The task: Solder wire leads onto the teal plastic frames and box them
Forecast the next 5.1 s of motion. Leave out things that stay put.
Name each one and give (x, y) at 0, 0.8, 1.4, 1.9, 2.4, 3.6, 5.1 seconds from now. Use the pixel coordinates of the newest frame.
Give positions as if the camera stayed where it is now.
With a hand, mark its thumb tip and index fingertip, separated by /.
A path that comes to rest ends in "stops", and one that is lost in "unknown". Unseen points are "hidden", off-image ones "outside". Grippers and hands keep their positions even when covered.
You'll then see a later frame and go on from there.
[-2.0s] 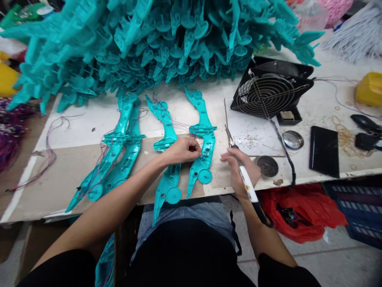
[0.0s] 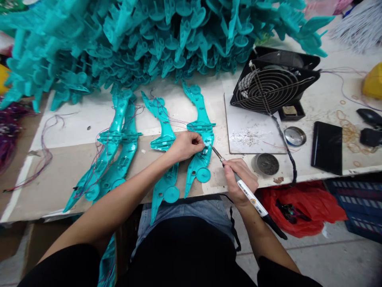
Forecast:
white-handled soldering iron: (242, 185) (246, 185) (245, 186) (241, 185) (245, 185) (250, 186) (243, 171)
left hand: (201, 147)/(201, 148) (202, 146)/(202, 148) (202, 146)/(201, 148) (202, 146)/(202, 148) (202, 146)/(202, 148) (170, 116)/(174, 116) (213, 178)/(212, 168)
right hand: (227, 166)/(220, 163) (232, 165)/(227, 159) (229, 166)/(223, 162) (225, 166)/(219, 162) (230, 166)/(224, 162) (234, 165)/(229, 161) (230, 153)/(231, 144)

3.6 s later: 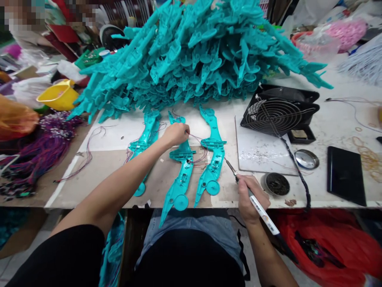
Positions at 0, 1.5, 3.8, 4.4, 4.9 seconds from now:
white-handled soldering iron: (255, 203) (249, 187) hidden (370, 259) (246, 193)
left hand: (186, 134)/(189, 134) (220, 191)/(220, 182) (181, 147)/(180, 145) (176, 149)/(174, 149) (215, 116)/(213, 116)
right hand: (240, 181)/(236, 177) (237, 170)/(238, 162) unknown

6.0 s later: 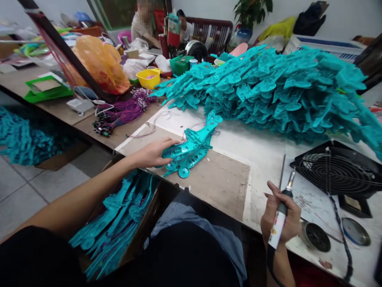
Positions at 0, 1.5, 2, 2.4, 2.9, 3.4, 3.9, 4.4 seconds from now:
white-handled soldering iron: (281, 217) hidden (315, 254) (278, 243) outside (330, 214) (321, 203) (288, 195)
teal plastic frame: (194, 145) (205, 154) stops
thin red and blue wire lead: (153, 128) (156, 122) (128, 114) (168, 129) (272, 169) (261, 174) (253, 184) (257, 172)
left hand: (173, 159)/(182, 143) (146, 133)/(146, 129) (139, 109)/(136, 112) unknown

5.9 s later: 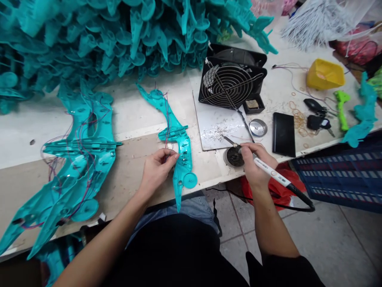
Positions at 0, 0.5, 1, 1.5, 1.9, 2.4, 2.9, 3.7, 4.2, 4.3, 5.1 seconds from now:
white-handled soldering iron: (263, 165) (258, 156) (255, 150) (234, 187) (223, 194) (222, 201) (224, 190) (198, 160) (224, 185) (223, 184) (224, 187)
left hand: (180, 154)/(177, 156) (179, 154)/(177, 157) (179, 154)/(177, 157) (179, 155)/(178, 157) (178, 158)/(177, 160) (178, 159)/(177, 161) (178, 159)/(177, 161) (178, 151)/(177, 154) (182, 150)/(182, 152) stops
right hand: (244, 147)/(242, 147) (238, 138)/(235, 137) (235, 136)/(231, 135) (212, 171)/(207, 168) (203, 178)/(199, 175) (202, 181)/(197, 177) (206, 177)/(204, 164) (183, 148)/(181, 135) (208, 167)/(202, 164) stops

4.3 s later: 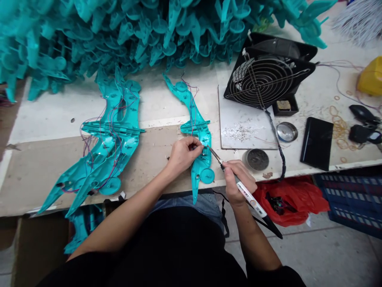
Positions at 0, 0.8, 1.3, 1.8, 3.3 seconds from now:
white-handled soldering iron: (242, 188) (244, 192) (244, 190) hidden (265, 201)

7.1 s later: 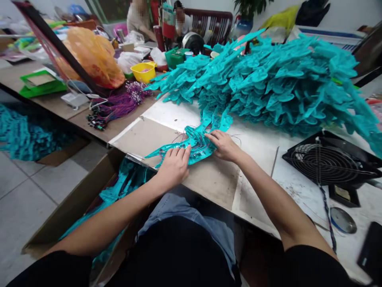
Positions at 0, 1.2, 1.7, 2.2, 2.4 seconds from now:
teal plastic frame: (202, 142) (192, 133) (197, 139) (61, 167) (53, 203)
stack of wired teal plastic frames: (196, 143) (188, 135) (193, 142) (60, 173) (52, 209)
left hand: (188, 167)/(190, 146) (188, 145)/(188, 145) (202, 149)/(203, 152) (42, 205)/(74, 189) (27, 236)/(55, 219)
right hand: (218, 149)/(206, 134) (198, 140)/(199, 119) (197, 147)/(204, 137) (175, 156)/(180, 141) (172, 153)/(179, 139)

